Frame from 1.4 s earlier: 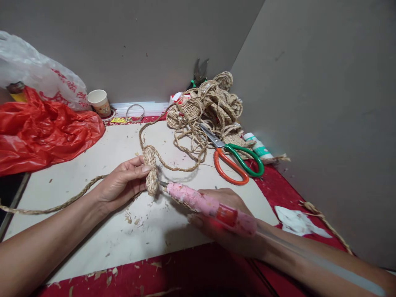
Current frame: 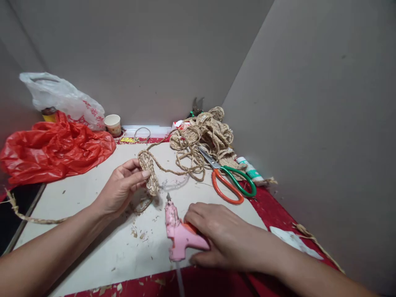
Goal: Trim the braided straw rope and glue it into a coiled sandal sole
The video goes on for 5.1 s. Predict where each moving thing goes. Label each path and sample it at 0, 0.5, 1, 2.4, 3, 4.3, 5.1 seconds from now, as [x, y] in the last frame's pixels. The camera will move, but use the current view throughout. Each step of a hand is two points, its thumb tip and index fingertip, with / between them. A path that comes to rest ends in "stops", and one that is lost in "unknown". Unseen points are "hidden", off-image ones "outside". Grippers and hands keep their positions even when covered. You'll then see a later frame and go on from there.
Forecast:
pink hot glue gun: [179, 234] [182, 243] stops
coiled straw rope sandal sole: [148, 172] [146, 170] [149, 170] [153, 178] [152, 184] [152, 188] [150, 184]
left hand: [153, 171]/[149, 168] [150, 171]/[146, 167] [152, 172]/[147, 169] [159, 177]/[155, 170] [158, 193]/[154, 173] [156, 176]/[151, 181] [159, 185]/[153, 183]
right hand: [195, 255]/[194, 234] [166, 176]/[154, 161] [164, 186]/[152, 173] [159, 194]/[154, 173] [167, 203]/[164, 184] [169, 194]/[158, 184] [176, 189]/[166, 178]

